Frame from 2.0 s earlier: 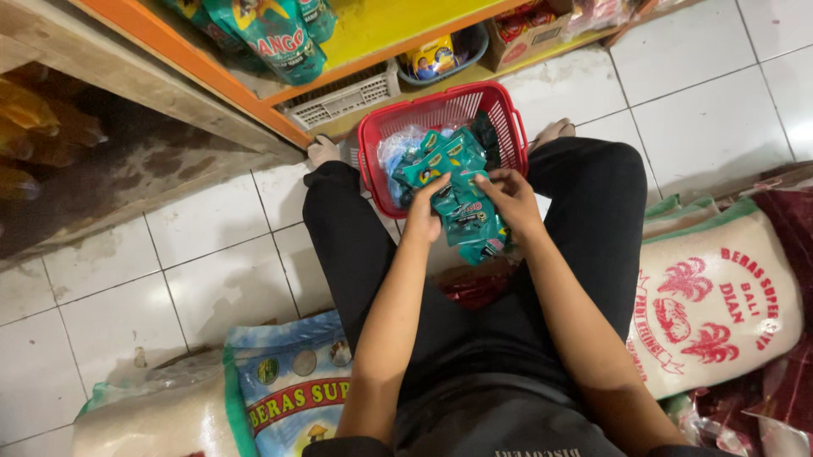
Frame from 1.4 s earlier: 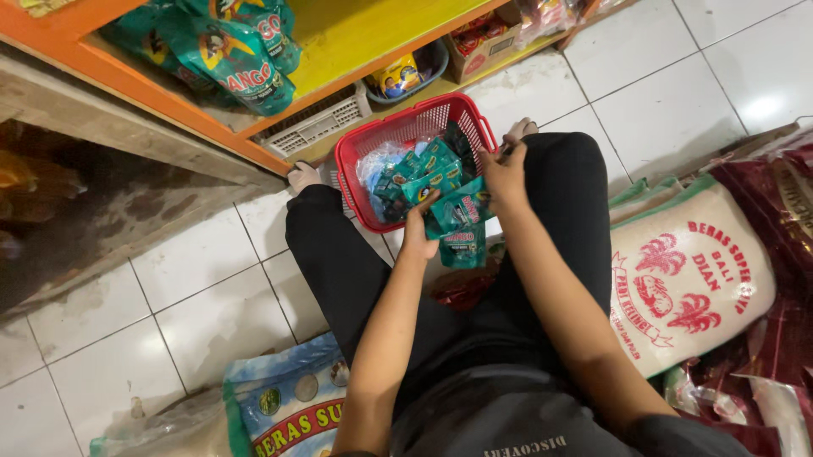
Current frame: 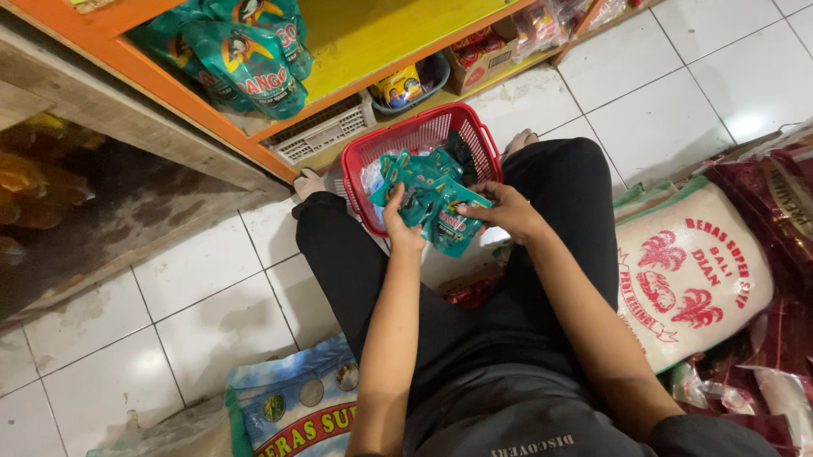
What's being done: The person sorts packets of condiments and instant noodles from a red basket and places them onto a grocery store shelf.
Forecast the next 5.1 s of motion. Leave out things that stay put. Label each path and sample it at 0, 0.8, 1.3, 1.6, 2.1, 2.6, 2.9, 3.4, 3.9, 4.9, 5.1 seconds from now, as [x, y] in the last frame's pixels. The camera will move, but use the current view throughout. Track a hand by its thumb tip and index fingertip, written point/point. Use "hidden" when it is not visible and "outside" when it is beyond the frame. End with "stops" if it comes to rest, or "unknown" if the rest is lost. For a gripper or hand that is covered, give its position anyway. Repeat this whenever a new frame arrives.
small teal Bango sauce pouch: hidden hidden hidden hidden [450, 151] [441, 132] [445, 121] [451, 109] [446, 103] [341, 18] [339, 15]
small teal Bango sauce pouch: [419, 197] [412, 188] [429, 197] [426, 197] [405, 151] [398, 130] [394, 121] [393, 123] [414, 142] [353, 131] [352, 130]
left hand: [400, 184]/[408, 173] [401, 187]/[403, 174] [417, 185]/[433, 177] [422, 183]/[424, 174] [414, 156]/[402, 154] [397, 133]/[387, 124] [395, 126]/[377, 109] [393, 132]/[380, 118] [425, 138]/[414, 131] [361, 127]/[353, 123] [361, 126]/[352, 123]
right hand: [462, 210]/[464, 197] [473, 214]/[481, 209] [456, 198]/[460, 200] [461, 197]/[463, 185] [444, 167]/[450, 144] [438, 156]/[438, 143] [443, 148]/[442, 135] [448, 134]/[446, 124] [449, 125]/[446, 126] [365, 43]/[371, 36] [364, 34]/[365, 31]

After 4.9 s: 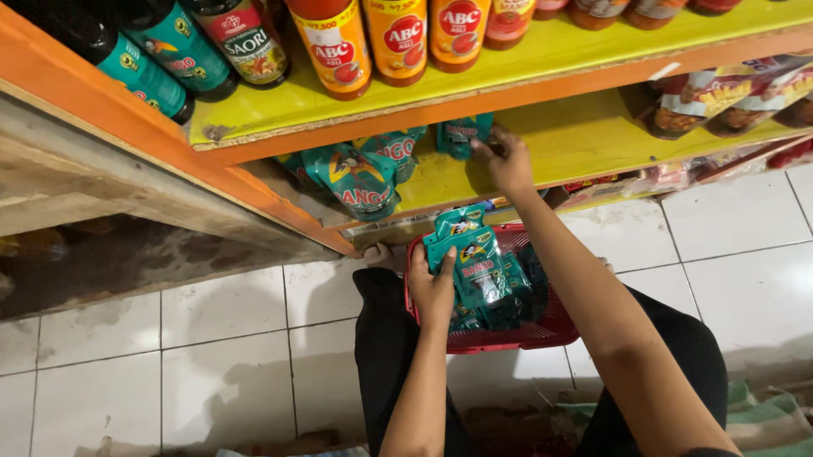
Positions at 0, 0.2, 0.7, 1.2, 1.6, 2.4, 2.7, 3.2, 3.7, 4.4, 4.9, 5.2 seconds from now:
small teal Bango sauce pouch: [464, 133] [463, 130] [460, 135] [460, 150] [461, 152] [452, 135] [452, 135] [452, 135] [452, 135] hidden hidden hidden
small teal Bango sauce pouch: [480, 264] [477, 261] [484, 268] [484, 271] [483, 268] [480, 267] [498, 275] [519, 251] [465, 158] [452, 140] stops
small teal Bango sauce pouch: hidden hidden hidden hidden hidden hidden hidden [463, 250] [453, 241] [448, 240] [465, 245] [475, 204]
small teal Bango sauce pouch: [442, 249] [441, 248] [447, 249] [448, 250] [447, 249] [435, 246] [447, 249] [429, 251] [419, 248] [420, 248] [432, 247] [428, 237]
left hand: [452, 248]/[443, 238] [453, 248]/[442, 238] [460, 248]/[449, 242] [462, 250]/[454, 244] [460, 247]/[452, 241] [449, 245]/[439, 236] [461, 247]/[453, 236] [445, 244]/[437, 235] [431, 241]/[425, 233] [433, 241]/[428, 235] [449, 240]/[444, 234] [442, 240]/[439, 234]
right hand: [473, 146]/[480, 139] [474, 138]/[475, 134] [458, 137]/[459, 123] [451, 158]/[456, 153] [459, 171]/[472, 159] [495, 209]/[504, 197] [502, 270]/[503, 252] [528, 244]/[532, 236] [474, 163]/[490, 149] [448, 152]/[476, 128] [480, 233]/[487, 227] [495, 194]/[501, 196]

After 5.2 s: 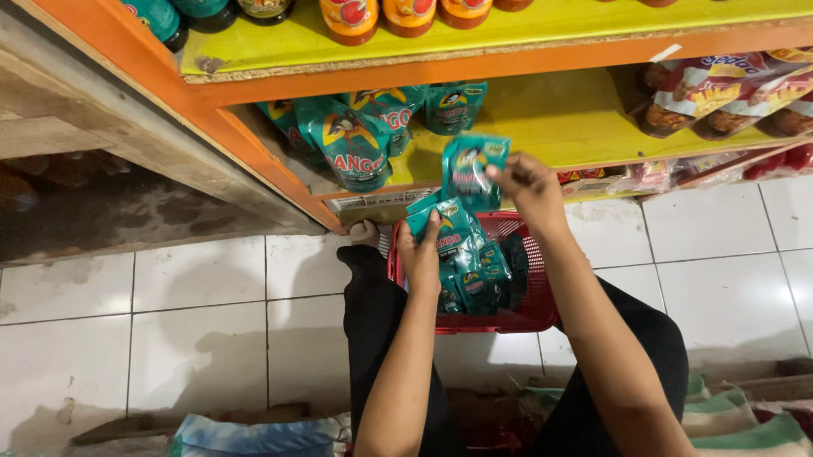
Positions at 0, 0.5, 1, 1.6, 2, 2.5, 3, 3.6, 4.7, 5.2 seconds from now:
small teal Bango sauce pouch: [474, 170] [455, 133] [460, 138] [451, 120] [465, 99] stops
small teal Bango sauce pouch: [452, 231] [449, 225] [449, 227] [450, 230] [448, 224] [459, 176] [453, 134] [460, 123] stops
small teal Bango sauce pouch: [420, 211] hidden hidden hidden hidden [434, 224] [437, 216] [477, 243] [536, 91] [536, 91]
left hand: [434, 214]/[432, 208] [437, 213]/[433, 208] [438, 214]/[435, 210] [439, 215]/[435, 210] [434, 212]/[431, 204] [433, 213]/[436, 206] [433, 211]/[433, 202] [466, 227]/[470, 222] [450, 207]/[460, 201] [470, 256]/[466, 246]
right hand: [490, 172]/[496, 174] [459, 136]/[462, 134] [456, 148]/[464, 144] [443, 138]/[469, 118] [465, 194]/[466, 199] [486, 162]/[479, 167] [460, 147]/[470, 144] [493, 257]/[492, 256] [568, 163]/[577, 145] [485, 266]/[491, 255]

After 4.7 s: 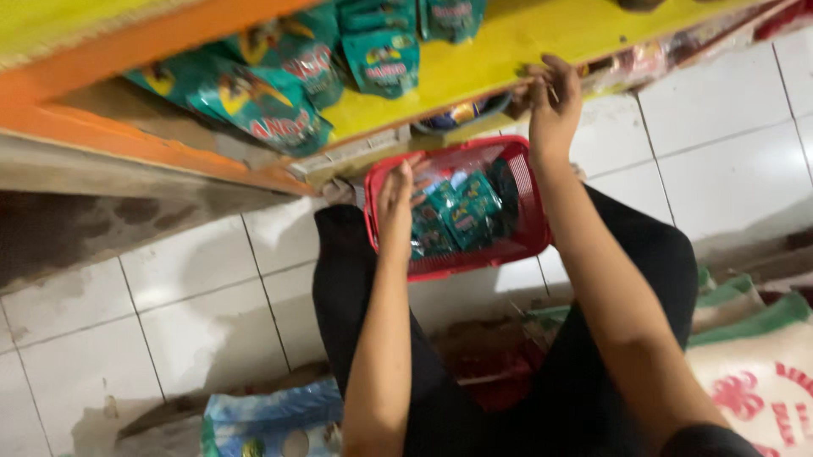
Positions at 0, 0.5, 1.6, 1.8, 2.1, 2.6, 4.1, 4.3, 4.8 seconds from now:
small teal Bango sauce pouch: hidden hidden [470, 209] [467, 209] [468, 214] [505, 316] [528, 319] [543, 216] [564, 22]
small teal Bango sauce pouch: hidden [436, 202] [413, 204] [402, 203] [385, 203] [423, 226] [454, 287] [443, 221] [440, 155]
left hand: [402, 166]/[417, 155] [441, 213]/[437, 203] [399, 192]/[405, 194] [372, 192]/[383, 188] [366, 187]/[372, 183] [410, 219]/[419, 216] [475, 301]/[475, 282] [443, 213]/[448, 211] [432, 152]/[439, 159]
right hand: [537, 85]/[543, 62] [473, 214]/[478, 201] [469, 216]/[474, 195] [475, 216]/[475, 197] [480, 213]/[476, 205] [533, 260]/[532, 254] [525, 291]/[519, 293] [539, 212]/[532, 209] [570, 56]/[572, 62]

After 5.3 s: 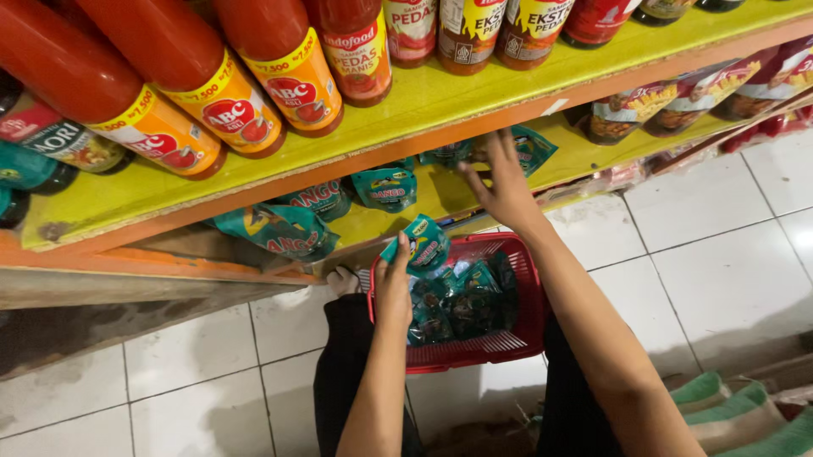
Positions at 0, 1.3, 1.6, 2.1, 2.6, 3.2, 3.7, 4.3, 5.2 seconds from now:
small teal Bango sauce pouch: [527, 150] [527, 150] [527, 150] [527, 150] [527, 150] [527, 150] [527, 150] [484, 178] [439, 155]
small teal Bango sauce pouch: [420, 245] [484, 215] [489, 222] [483, 243] [469, 252] [456, 165] [440, 154] [440, 154] hidden
small teal Bango sauce pouch: hidden [452, 284] [451, 288] [449, 297] [451, 288] [449, 280] [445, 283] [444, 283] [426, 254]
left hand: [401, 242]/[415, 248] [452, 243]/[455, 248] [455, 249]/[451, 249] [468, 265]/[452, 246] [459, 249]/[454, 250] [447, 243]/[444, 235] [442, 241]/[442, 237] [442, 242]/[441, 238] [387, 231]/[417, 229]
right hand: [463, 168]/[485, 119] [491, 260]/[492, 207] [501, 263]/[496, 213] [494, 241]/[494, 242] [482, 254]/[479, 246] [465, 181]/[480, 168] [482, 185]/[503, 158] [491, 186]/[493, 174] [451, 265]/[446, 239]

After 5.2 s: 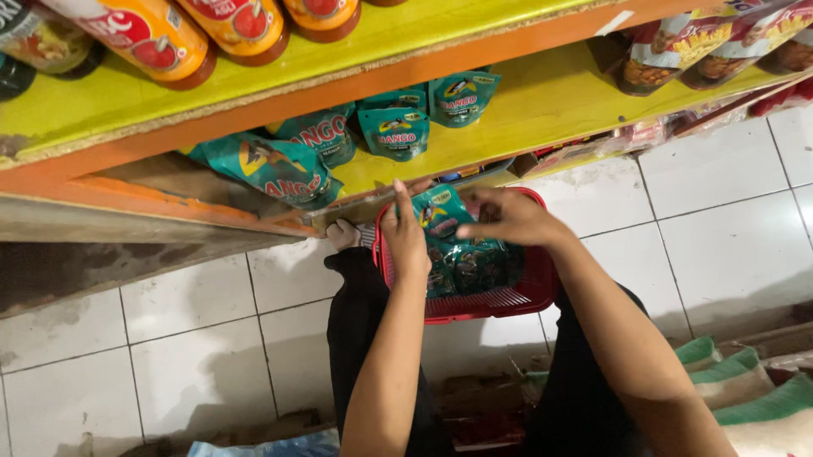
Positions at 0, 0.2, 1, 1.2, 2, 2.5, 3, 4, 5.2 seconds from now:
small teal Bango sauce pouch: [441, 212] [455, 189] [458, 121] stops
small teal Bango sauce pouch: hidden hidden hidden hidden [469, 261] [477, 259] [492, 257] [531, 222] [496, 158]
bunch of teal Bango pouches: hidden hidden hidden hidden [446, 240] [467, 261] [498, 210] [488, 202] [451, 225]
left hand: [400, 186]/[432, 187] [381, 194]/[415, 176] [403, 192]/[452, 186] [435, 203]/[457, 201] [467, 263]/[455, 250] [470, 237]/[456, 219] [490, 239]/[489, 220] [492, 224]/[485, 205] [434, 224]/[427, 210]
right hand: [465, 226]/[461, 199] [478, 204]/[472, 191] [466, 146]/[487, 125] [508, 178]/[514, 180] [475, 251]/[492, 238] [479, 252]/[479, 244] [515, 238]/[508, 226] [559, 212]/[556, 202] [528, 152]/[531, 141]

